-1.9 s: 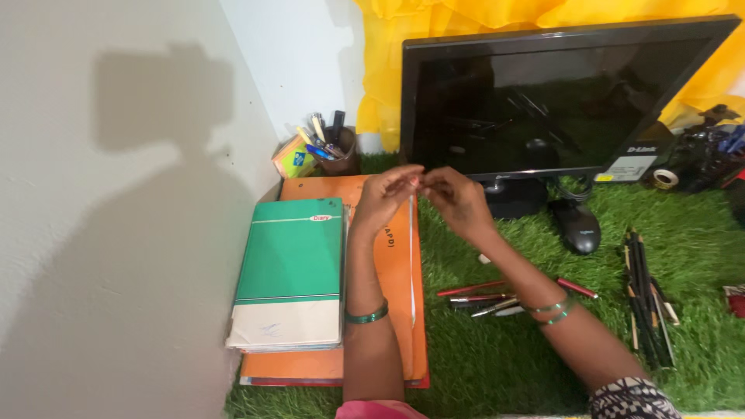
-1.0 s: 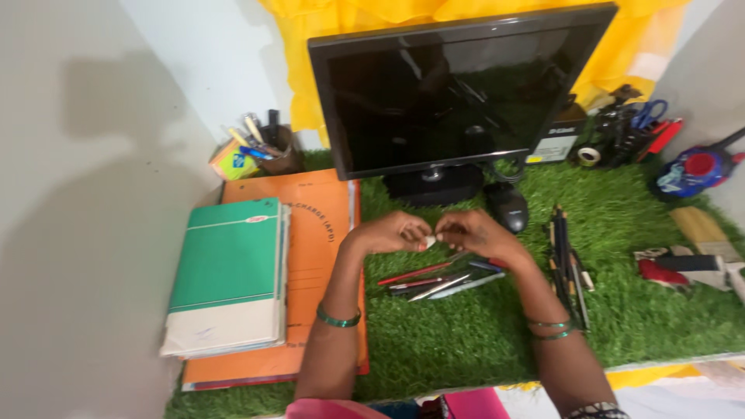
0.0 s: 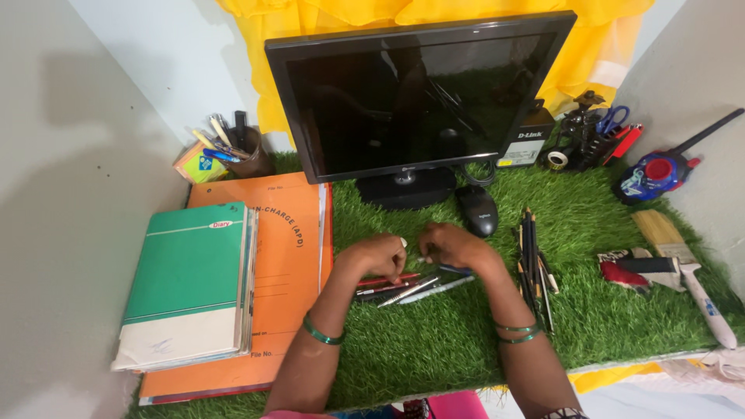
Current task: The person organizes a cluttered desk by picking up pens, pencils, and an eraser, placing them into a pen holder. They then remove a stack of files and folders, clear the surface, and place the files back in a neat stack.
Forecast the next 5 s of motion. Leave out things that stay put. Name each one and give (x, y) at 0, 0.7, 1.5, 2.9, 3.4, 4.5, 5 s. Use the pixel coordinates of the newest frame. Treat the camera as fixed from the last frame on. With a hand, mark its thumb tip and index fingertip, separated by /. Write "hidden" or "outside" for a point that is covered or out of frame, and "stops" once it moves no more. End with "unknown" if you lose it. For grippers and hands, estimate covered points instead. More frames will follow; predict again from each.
bright red pen: (388, 279) (386, 252) (404, 225) (372, 193) (323, 155) (245, 123) (241, 114)
left hand: (397, 282)/(395, 278) (390, 248)/(401, 248) (401, 225)/(400, 211) (374, 189)/(371, 182) (322, 164)/(318, 158) (265, 145)/(252, 120) (246, 145)/(240, 126)
right hand: (428, 259)/(427, 254) (420, 234)/(410, 229) (415, 223)/(410, 220) (376, 199)/(376, 188) (325, 172)/(326, 160) (256, 129)/(254, 116) (243, 121)/(245, 116)

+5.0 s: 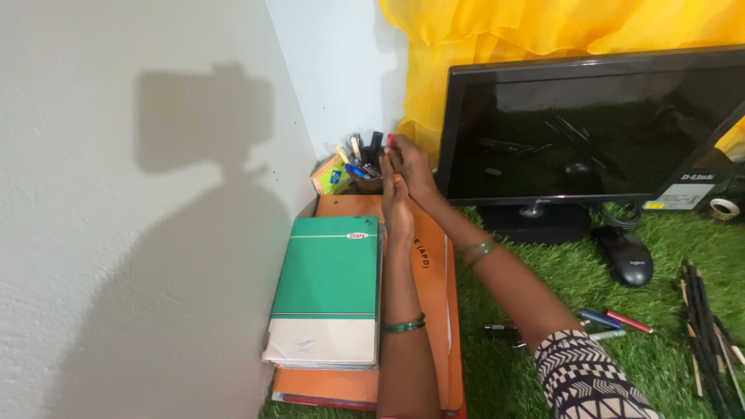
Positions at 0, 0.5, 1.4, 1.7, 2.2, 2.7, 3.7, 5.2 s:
bright red pen: (390, 143) (391, 150) (394, 164) stops
silver pen: (542, 339) (542, 339) (542, 339) (542, 339) (542, 339) (542, 339) (518, 268) (488, 230)
left hand: (396, 173)/(385, 153) (401, 172)/(389, 155) (485, 223)/(488, 205) (511, 250)/(520, 230) (535, 295)/(538, 273) (550, 362)/(549, 333) (530, 273)/(514, 269) (488, 218)/(489, 192)
right hand: (390, 150)/(393, 146) (396, 157)/(395, 145) (500, 210)/(493, 194) (523, 236)/(520, 220) (552, 278)/(551, 270) (590, 337)/(574, 309) (554, 268)/(551, 258) (489, 235)/(491, 219)

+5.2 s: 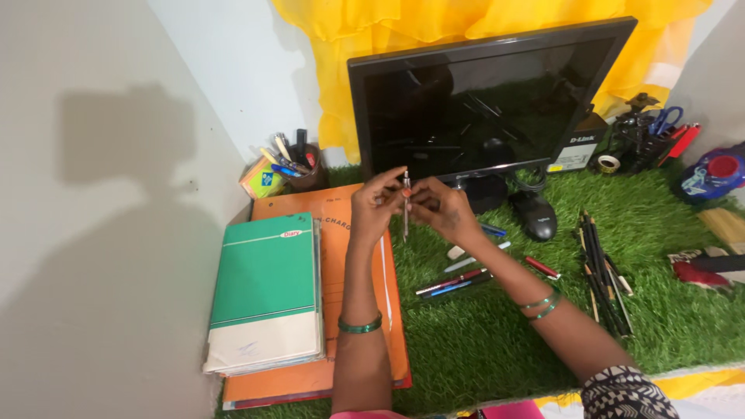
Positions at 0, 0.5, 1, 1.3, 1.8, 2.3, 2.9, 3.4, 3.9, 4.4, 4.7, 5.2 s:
silver pen: (406, 204) (358, 178) (338, 147) (319, 138) (306, 135) hidden hidden hidden hidden hidden hidden hidden
maroon pen: (452, 280) (452, 280) (452, 280) (452, 280) (452, 280) (452, 280) (452, 280) (452, 280) (452, 280) (452, 280) (466, 281) (457, 262)
left hand: (407, 192)/(404, 168) (354, 171)/(349, 157) (338, 168)/(332, 150) (336, 164)/(322, 144) (336, 162)/(318, 142) (314, 166)/(300, 152) (317, 170)/(302, 159) (396, 179)/(392, 183) (453, 225)/(451, 209) (471, 277)/(469, 272) (469, 292)/(464, 276) (462, 262)/(464, 259)
right hand: (410, 208)/(411, 193) (360, 184)/(363, 170) (336, 161)/(338, 149) (328, 149)/(326, 145) (309, 139)/(305, 125) (292, 184)/(273, 151) (316, 192)/(302, 174) (390, 211)/(382, 192) (450, 231)/(445, 217) (496, 256)/(495, 253) (497, 260)/(494, 256) (488, 247)/(486, 245)

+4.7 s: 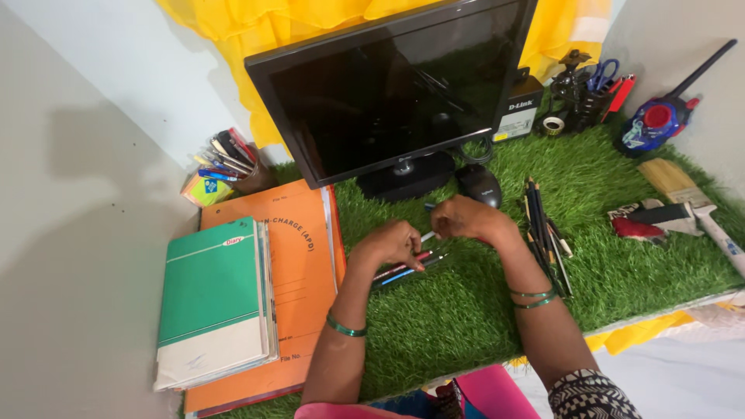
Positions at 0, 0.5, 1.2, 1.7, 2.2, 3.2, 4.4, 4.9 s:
maroon pen: (405, 264) (393, 246) (403, 224) (403, 223) (406, 222) (405, 218) (417, 199) (416, 195)
maroon pen cap: (484, 237) (483, 238) (483, 240) (448, 226) (431, 214) (418, 214) (420, 194) (418, 192)
left hand: (418, 272)/(413, 257) (408, 244)/(411, 240) (405, 229)/(400, 230) (405, 229)/(401, 227) (407, 229)/(403, 229) (418, 220)/(416, 207) (427, 209)/(431, 199) (429, 208)/(431, 200)
right hand: (441, 237)/(438, 234) (430, 225)/(429, 223) (480, 233)/(477, 235) (453, 237)/(453, 228) (436, 218)/(428, 212) (439, 215)/(418, 208) (424, 193)/(426, 189) (417, 196)/(417, 185)

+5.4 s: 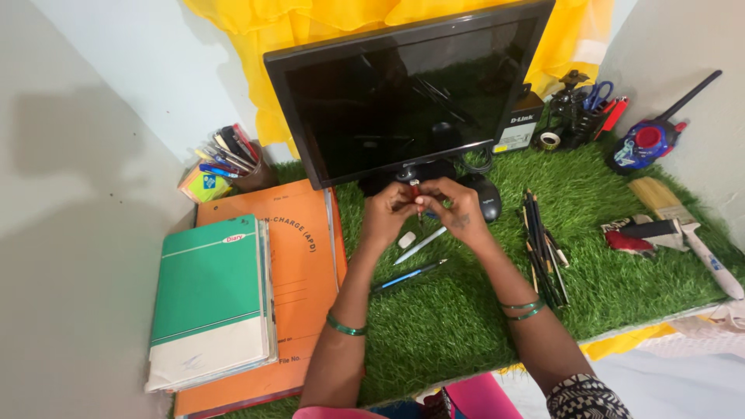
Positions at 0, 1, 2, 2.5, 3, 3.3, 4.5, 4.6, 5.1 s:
maroon pen: (418, 201) (355, 188) (268, 148) (251, 144) (231, 137) (227, 139) (228, 159) stops
maroon pen cap: (416, 190) (350, 170) (264, 142) hidden hidden hidden hidden hidden hidden
left hand: (419, 205)/(415, 194) (356, 188)/(353, 175) (281, 169)/(250, 148) (279, 171)/(239, 143) (263, 168)/(221, 140) (263, 167)/(229, 145) (343, 185)/(326, 149) (358, 194)/(343, 155) (408, 237)/(410, 218)
right hand: (420, 199)/(420, 186) (356, 178)/(354, 171) (267, 151)/(267, 144) (251, 146)/(253, 139) (235, 142)/(235, 135) (230, 135)/(232, 121) (333, 167)/(329, 150) (349, 173)/(346, 159) (424, 221)/(418, 215)

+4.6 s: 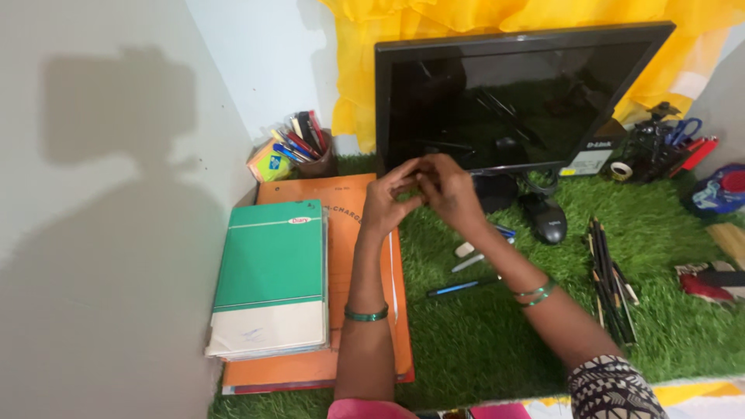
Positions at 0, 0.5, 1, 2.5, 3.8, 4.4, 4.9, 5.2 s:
blue and black pen: (462, 286) (462, 286) (462, 286) (461, 257) (467, 229) (468, 232) (473, 217) (465, 230)
blue pen cap: (504, 230) (495, 232) (487, 233) (497, 225) (479, 226) (480, 228) (487, 207) (482, 208)
left hand: (425, 199)/(417, 159) (467, 251)/(468, 232) (471, 286)/(465, 277) (477, 253)/(475, 255) (470, 235)/(466, 228) (474, 235)/(474, 225) (474, 222)/(476, 219) (473, 227)/(470, 220)
right hand: (422, 177)/(423, 163) (485, 237)/(479, 230) (507, 247)/(503, 244) (511, 227)/(503, 218) (489, 227)/(483, 218) (494, 228)/(487, 220) (483, 221)/(484, 215) (480, 224)/(479, 217)

